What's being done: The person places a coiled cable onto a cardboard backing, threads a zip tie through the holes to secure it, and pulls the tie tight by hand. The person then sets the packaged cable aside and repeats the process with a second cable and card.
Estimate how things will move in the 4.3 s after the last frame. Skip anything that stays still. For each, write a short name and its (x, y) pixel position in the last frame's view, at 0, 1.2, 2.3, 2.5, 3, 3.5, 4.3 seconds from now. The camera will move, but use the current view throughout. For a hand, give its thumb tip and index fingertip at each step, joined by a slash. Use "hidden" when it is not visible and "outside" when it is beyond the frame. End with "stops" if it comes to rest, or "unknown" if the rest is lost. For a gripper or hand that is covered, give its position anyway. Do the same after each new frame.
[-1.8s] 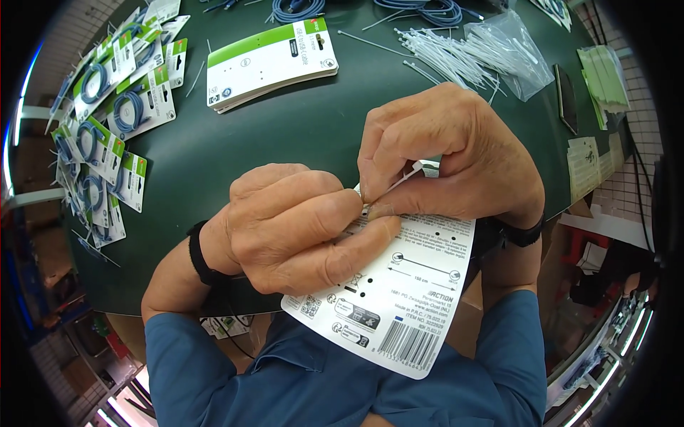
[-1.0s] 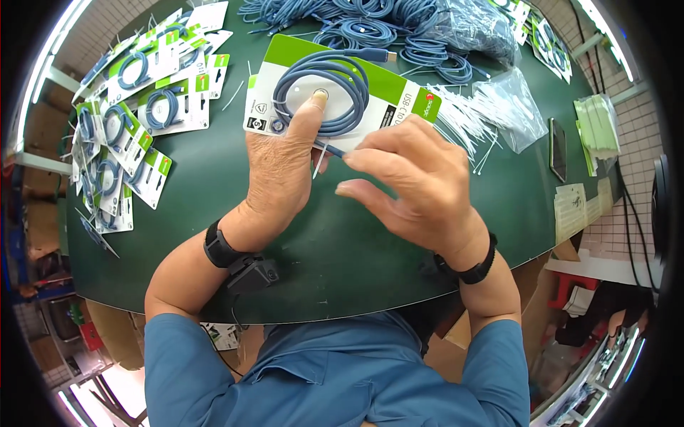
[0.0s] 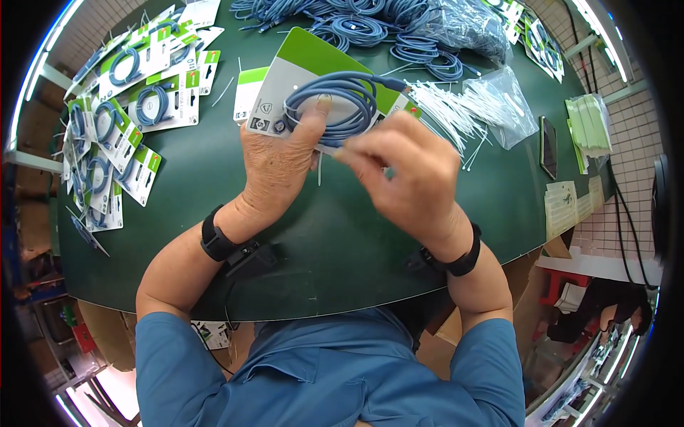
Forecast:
green and white cardboard backing card: (331, 94) (342, 101) (346, 100) (345, 95) (340, 82) stops
coiled blue USB cable: (331, 107) (330, 100) (341, 97) (341, 91) (336, 87) (337, 91) (338, 92)
white zip tie: (320, 169) (329, 161) (342, 167) (345, 173) (344, 180) (337, 183) (329, 185)
left hand: (325, 106)/(319, 101) (325, 105)/(320, 93) (327, 108)/(318, 88) (328, 101)/(317, 80) (322, 97)/(310, 74) (322, 98)/(312, 75) (325, 99)/(322, 79)
right hand: (347, 158)/(353, 151) (336, 160)/(339, 152) (345, 151)/(345, 145) (346, 152)/(347, 143) (341, 161)/(347, 152) (337, 168)/(341, 160) (326, 189)/(332, 180)

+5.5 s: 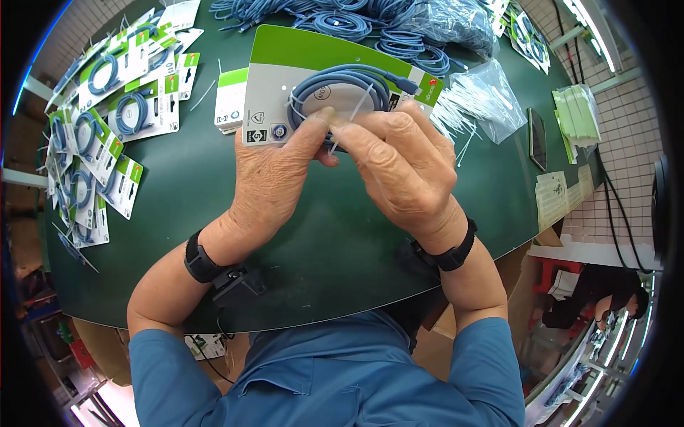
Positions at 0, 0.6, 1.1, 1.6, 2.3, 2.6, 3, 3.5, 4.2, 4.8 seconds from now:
green and white cardboard backing card: (340, 91) (335, 84) (333, 84) (333, 85) (342, 94) (342, 99) (339, 94) (351, 106) (360, 134) (363, 137)
coiled blue USB cable: (338, 102) (339, 103) (342, 105) (342, 107) (347, 107) (345, 112) (337, 103) (341, 111) (360, 158) (344, 157)
white zip tie: (351, 120) (341, 137) (348, 156) (346, 157) (340, 148) (334, 151) (334, 143) (335, 148) (346, 177) (363, 181)
left hand: (329, 114)/(325, 103) (327, 114)/(323, 96) (328, 116)/(327, 100) (328, 119)/(330, 103) (336, 124)/(336, 115) (331, 127)/(334, 118) (326, 118)/(328, 105) (327, 121)/(324, 92) (346, 151)/(347, 125) (337, 157)/(346, 125)
right hand: (351, 140)/(343, 124) (360, 173)/(349, 157) (359, 154)/(356, 145) (359, 151)/(359, 145) (359, 143)/(348, 140) (359, 154)/(345, 147) (351, 140)/(344, 127) (444, 81)/(431, 66) (397, 155)/(377, 123) (367, 117)/(366, 127)

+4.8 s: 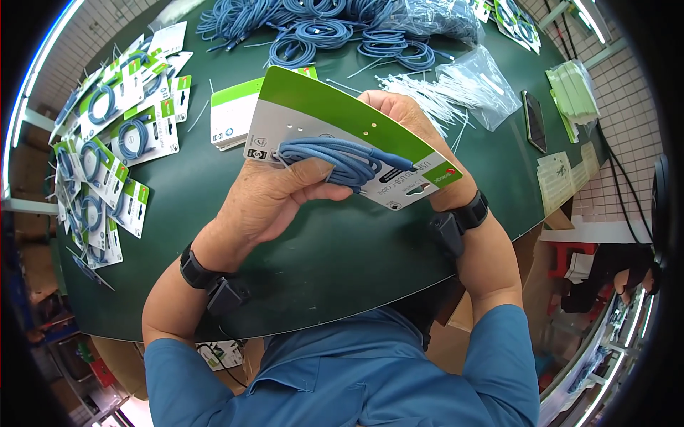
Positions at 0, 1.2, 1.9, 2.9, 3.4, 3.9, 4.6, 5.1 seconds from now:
green and white cardboard backing card: (347, 141) (310, 112) (324, 166) (319, 173) (341, 170) (360, 184) (361, 190) (360, 190)
coiled blue USB cable: (331, 162) (296, 118) (306, 176) (315, 179) (324, 181) (348, 188) (352, 197) (351, 195)
white zip tie: (353, 184) (297, 149) (316, 193) (319, 192) (324, 190) (346, 177) (352, 171) (355, 171)
white zip tie: hidden hidden hidden hidden (411, 122) (397, 120) (389, 125) (386, 139)
left hand: (323, 164)/(331, 132) (288, 126)/(284, 108) (288, 170)/(297, 141) (293, 173)/(298, 162) (301, 175)/(306, 165) (322, 187)/(329, 176) (322, 192)/(330, 183) (324, 190)/(330, 186)
right hand: (349, 121)/(352, 131) (363, 101)/(358, 93) (345, 143)/(343, 133) unknown

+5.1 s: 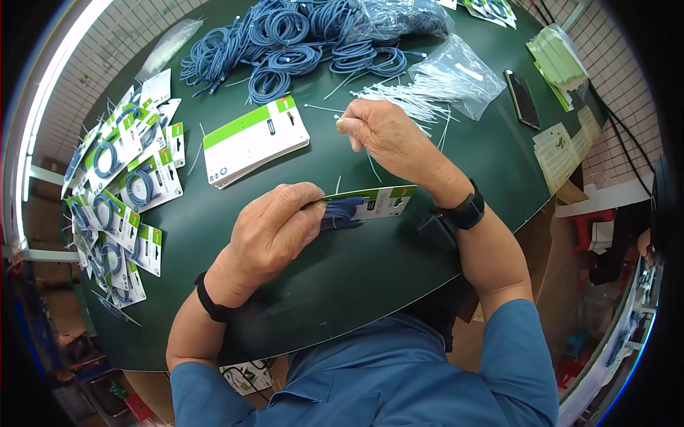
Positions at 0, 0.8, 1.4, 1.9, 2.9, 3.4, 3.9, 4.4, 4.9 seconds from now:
green and white cardboard backing card: (346, 207) (348, 203) (347, 203) (346, 203) (326, 199) (280, 204) (283, 205) (287, 205) (337, 226)
coiled blue USB cable: (338, 213) (336, 208) (335, 209) (334, 209) (307, 209) (275, 196) (276, 203) (283, 202) (321, 221)
white zip tie: (368, 152) (337, 143) (329, 157) (329, 205) hidden hidden hidden hidden hidden
right hand: (342, 124)/(348, 135) (336, 114)/(333, 117) (324, 137)/(325, 139) (318, 174)/(317, 175) (321, 137)/(316, 132) (270, 176)/(277, 165) (265, 172)/(273, 163) (272, 169)/(283, 156) (314, 171)/(319, 161)

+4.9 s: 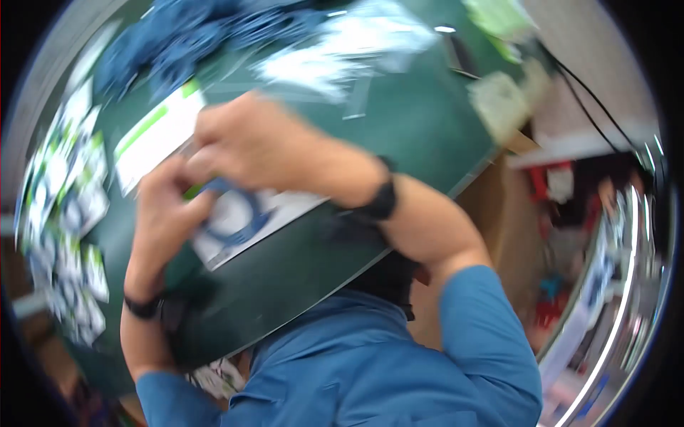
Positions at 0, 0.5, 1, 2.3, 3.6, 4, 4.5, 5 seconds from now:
green and white cardboard backing card: (248, 213) (243, 214) (243, 211) (247, 208) (205, 201) (212, 203) stops
coiled blue USB cable: (231, 211) (231, 217) (236, 212) (236, 208) (200, 201) (206, 202) (209, 201) (208, 196)
left hand: (211, 189)/(210, 177) (210, 202)/(211, 191) (212, 199)/(212, 188) (215, 192)/(215, 180) (185, 176)/(180, 154) (190, 177)/(186, 164) (193, 176)/(189, 156) (187, 176)/(182, 150)
right hand: (205, 163)/(212, 150) (199, 156)/(205, 149) (194, 151)/(203, 145) (208, 165)/(193, 144) (174, 165)/(178, 155) (177, 170)/(180, 159) stops

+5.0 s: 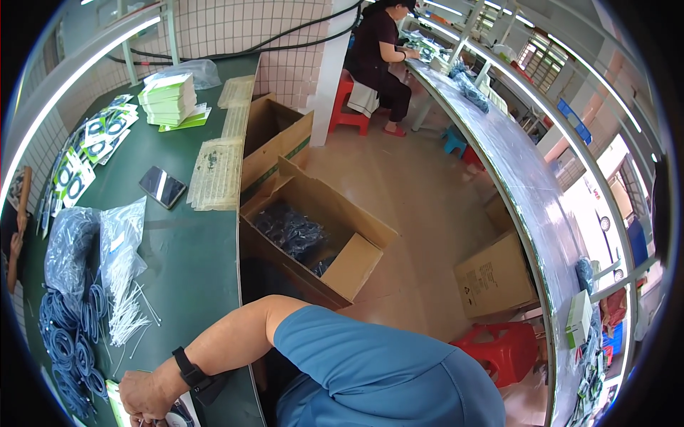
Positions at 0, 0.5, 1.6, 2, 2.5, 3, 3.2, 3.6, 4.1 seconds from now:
green and white cardboard backing card: (182, 414) (182, 409) (183, 418) (183, 406) (173, 421) (171, 426) outside stops
coiled blue USB cable: (178, 416) hidden hidden (179, 413) (171, 424) (168, 426) outside stops
white zip tie: hidden hidden hidden hidden (186, 424) outside outside stops
left hand: (158, 417)/(142, 408) (157, 417)/(145, 409) (158, 415)/(153, 412) (160, 414)/(151, 403) (159, 426)/(148, 415) outside/(146, 419) outside/(144, 419) stops
right hand: (149, 416)/(148, 414) (143, 418)/(141, 412) outside (136, 405)/(136, 417) (149, 421)/(145, 424) (148, 422)/(142, 423) (146, 421)/(140, 424) (157, 425)/outside (166, 425)/outside

